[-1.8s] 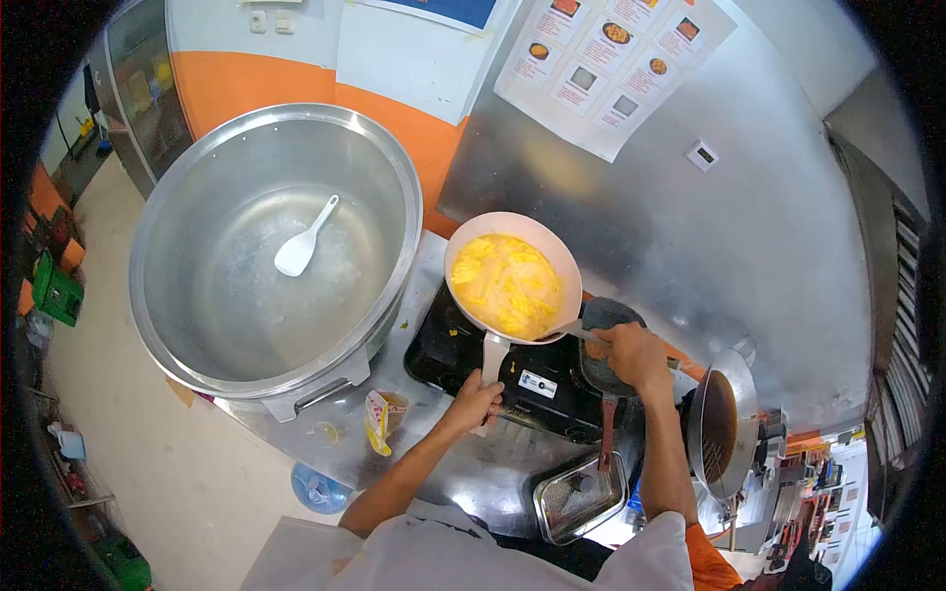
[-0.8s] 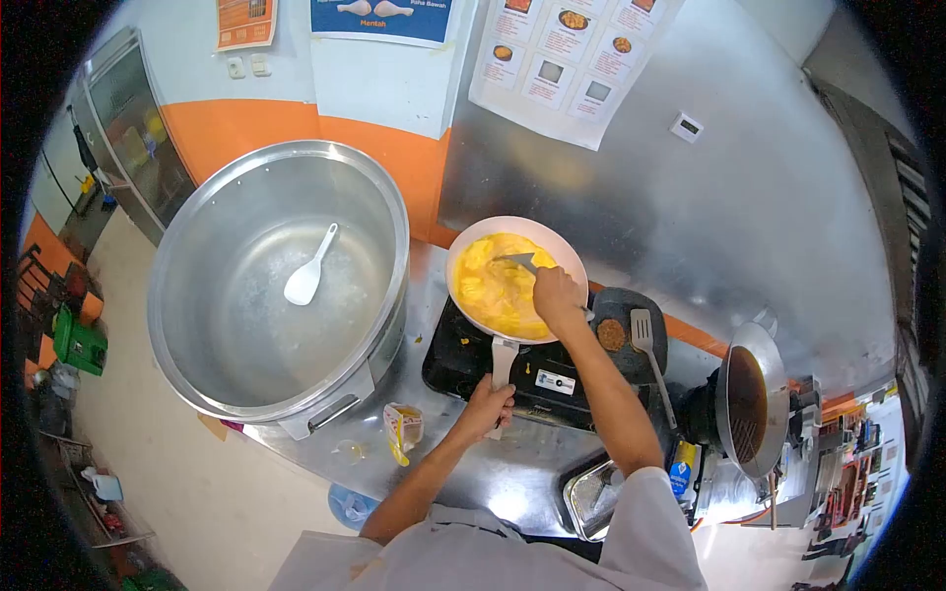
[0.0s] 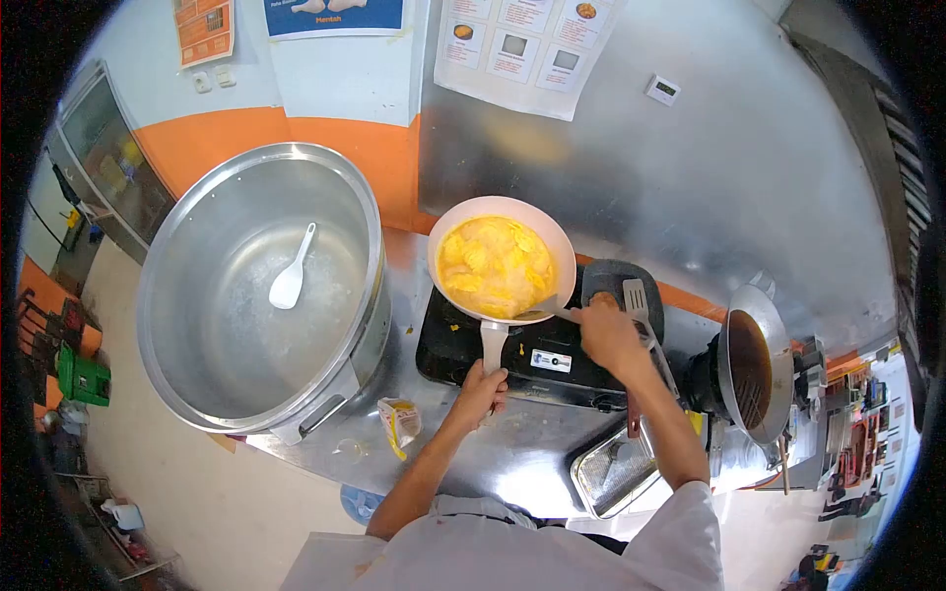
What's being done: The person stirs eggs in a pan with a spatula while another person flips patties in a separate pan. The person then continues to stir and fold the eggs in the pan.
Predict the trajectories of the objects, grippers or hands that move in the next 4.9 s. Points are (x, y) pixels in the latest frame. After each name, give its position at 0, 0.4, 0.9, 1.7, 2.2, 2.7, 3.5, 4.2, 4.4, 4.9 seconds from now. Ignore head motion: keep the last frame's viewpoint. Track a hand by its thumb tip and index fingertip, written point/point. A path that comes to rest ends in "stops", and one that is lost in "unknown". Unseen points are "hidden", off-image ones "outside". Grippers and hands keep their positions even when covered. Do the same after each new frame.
grey slotted spatula: (571, 315) (545, 294) (534, 252) (576, 304) (546, 299) (528, 249) (559, 316) (479, 283) (470, 270) (481, 244)
right hand: (588, 325)/(584, 322) (554, 309)/(555, 306) (543, 259)/(541, 260) (602, 312)/(590, 305) (555, 316)/(555, 315) (538, 255)/(536, 257) (581, 328)/(571, 320) (490, 313)/(489, 309) (460, 293)/(462, 291) (464, 244)/(466, 244)

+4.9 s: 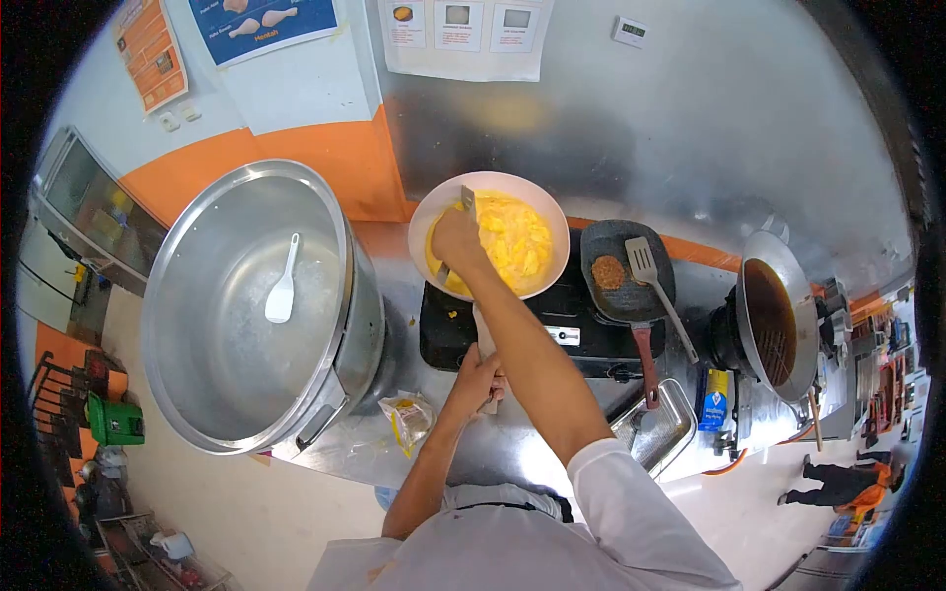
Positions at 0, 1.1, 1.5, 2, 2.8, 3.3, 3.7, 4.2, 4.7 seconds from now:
grey slotted spatula: (461, 226) (563, 265) (554, 227) (550, 212) (477, 193) (487, 165) (479, 160) (524, 200) (550, 229)
right hand: (442, 229)/(446, 228) (582, 297)/(579, 282) (573, 248)/(564, 227) (583, 237)/(567, 215) (476, 198)/(483, 192) (488, 185)/(491, 178) (499, 189)/(502, 187) (495, 187)/(487, 183) (554, 221)/(564, 211)

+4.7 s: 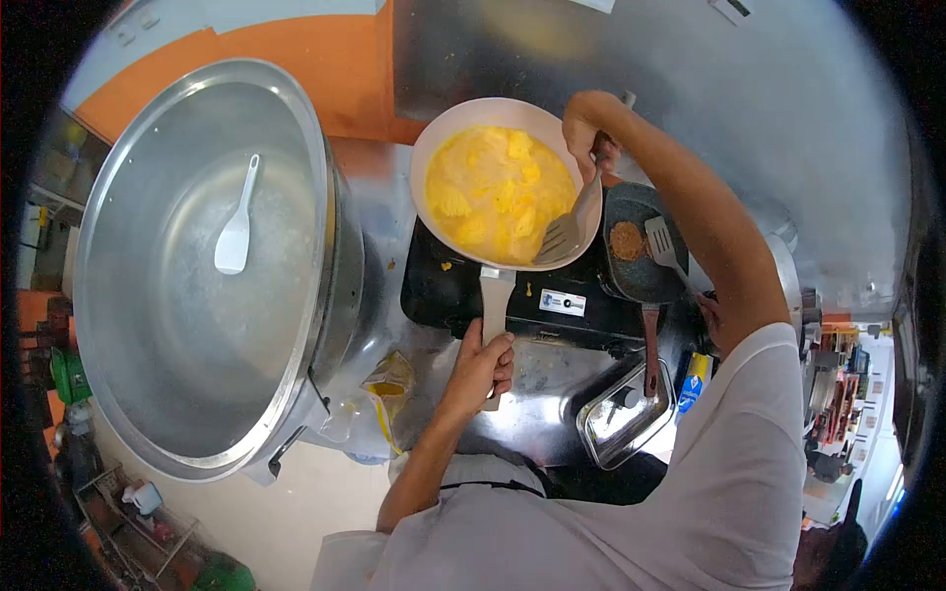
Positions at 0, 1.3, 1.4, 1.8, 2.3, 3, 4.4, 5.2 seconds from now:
grey slotted spatula: (588, 189) (481, 224) (477, 212) (477, 181) (547, 187) (598, 261) (597, 186) (553, 143)
right hand: (596, 181)/(608, 171) (497, 231)/(509, 230) (494, 223)/(502, 222) (488, 198)/(491, 204) (535, 180)/(533, 201) (622, 290)/(620, 278) (592, 187)/(596, 176) (566, 145)/(570, 149)

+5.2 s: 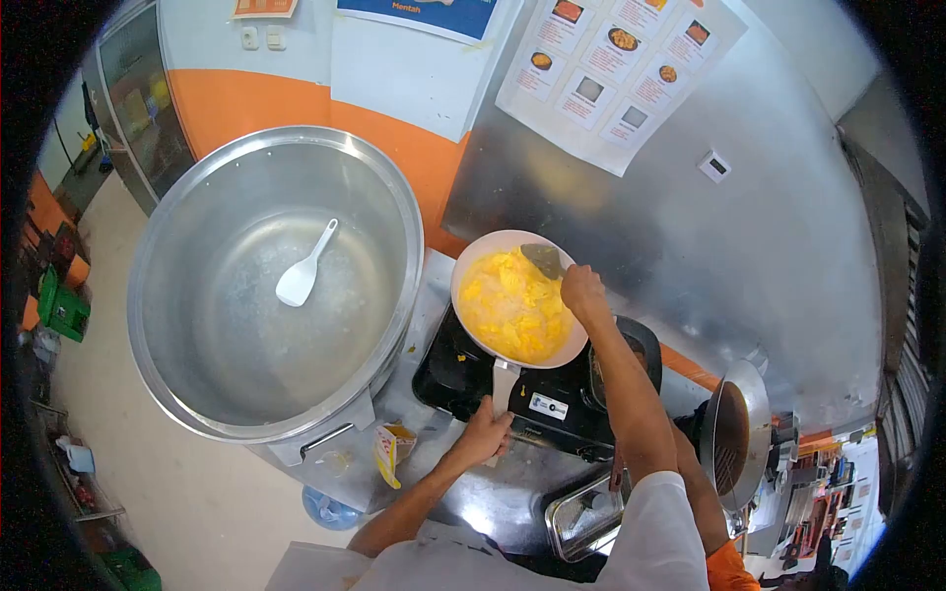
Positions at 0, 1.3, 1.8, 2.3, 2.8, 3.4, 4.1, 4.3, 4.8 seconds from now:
grey slotted spatula: (563, 275) (516, 259) (509, 269) (503, 285) (507, 279) (576, 329) (573, 356) (578, 356) (581, 367)
right hand: (573, 278)/(575, 281) (534, 262)/(519, 256) (525, 271)/(509, 266) (519, 284)/(507, 275) (493, 317)/(490, 314) (570, 344)/(572, 339) (581, 383)/(584, 366) (580, 387)/(585, 371) (600, 383)/(592, 369)

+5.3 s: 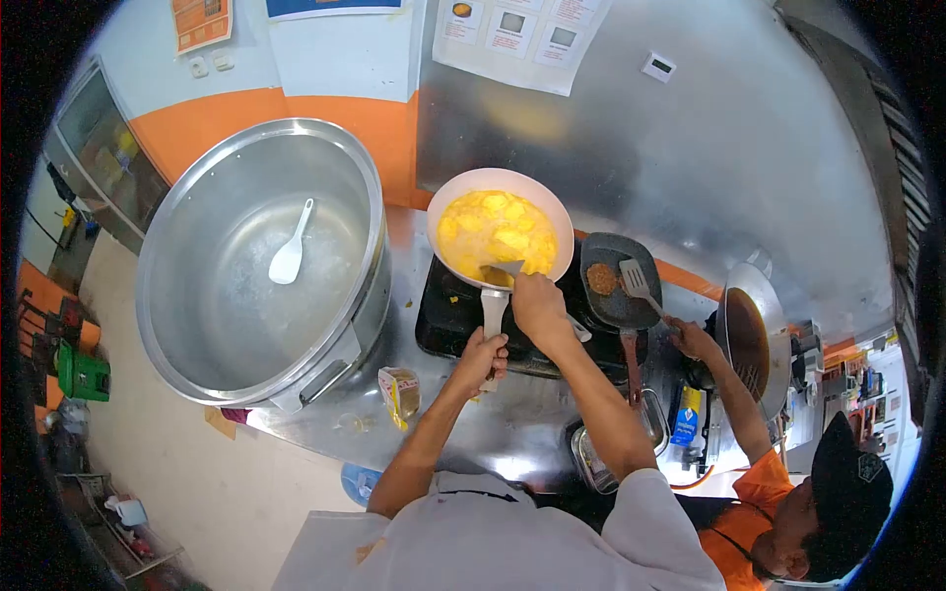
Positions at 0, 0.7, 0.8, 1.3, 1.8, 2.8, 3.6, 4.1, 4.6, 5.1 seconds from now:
grey slotted spatula: (525, 284) (519, 207) (524, 205) (559, 243) (510, 254) (572, 236) (534, 222) (507, 213) (549, 211) (552, 256)
right hand: (524, 295)/(525, 293) (520, 209)/(521, 209) (526, 206)/(529, 205) (569, 249)/(568, 243) (517, 266)/(510, 260) (538, 234)/(544, 231) (522, 281)/(523, 271) (507, 222)/(505, 223) (559, 216)/(559, 213) (569, 264)/(566, 260)

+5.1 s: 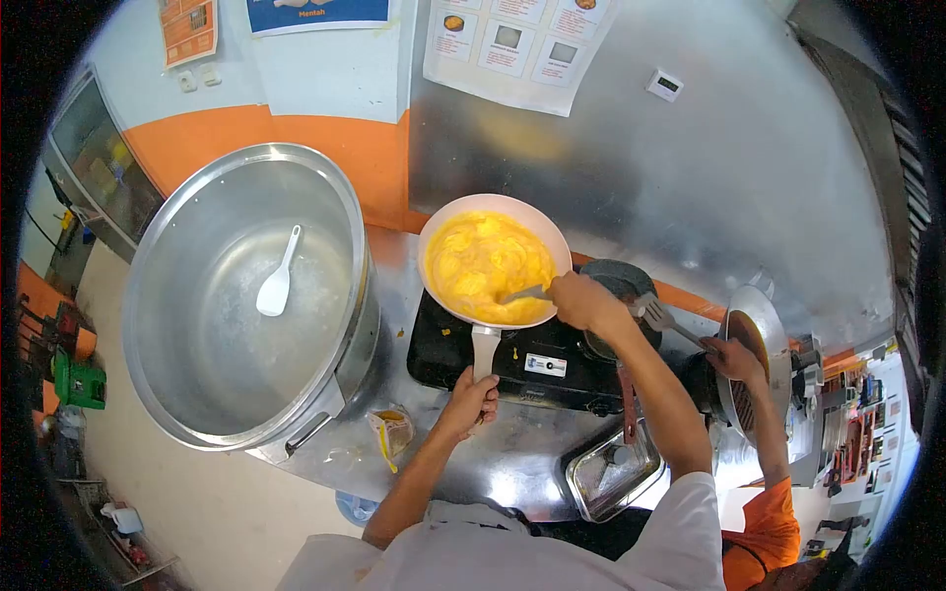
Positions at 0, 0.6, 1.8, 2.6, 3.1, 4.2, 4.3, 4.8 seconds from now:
grey slotted spatula: (548, 294) (494, 263) (527, 296) (520, 231) (569, 279) (552, 329) (553, 346) (552, 352)
right hand: (565, 303)/(562, 298) (498, 272)/(500, 272) (543, 307)/(535, 301) (527, 238)/(527, 238) (547, 287)/(565, 280) (564, 356)/(564, 334) (562, 373)/(562, 352) (561, 375)/(564, 354)

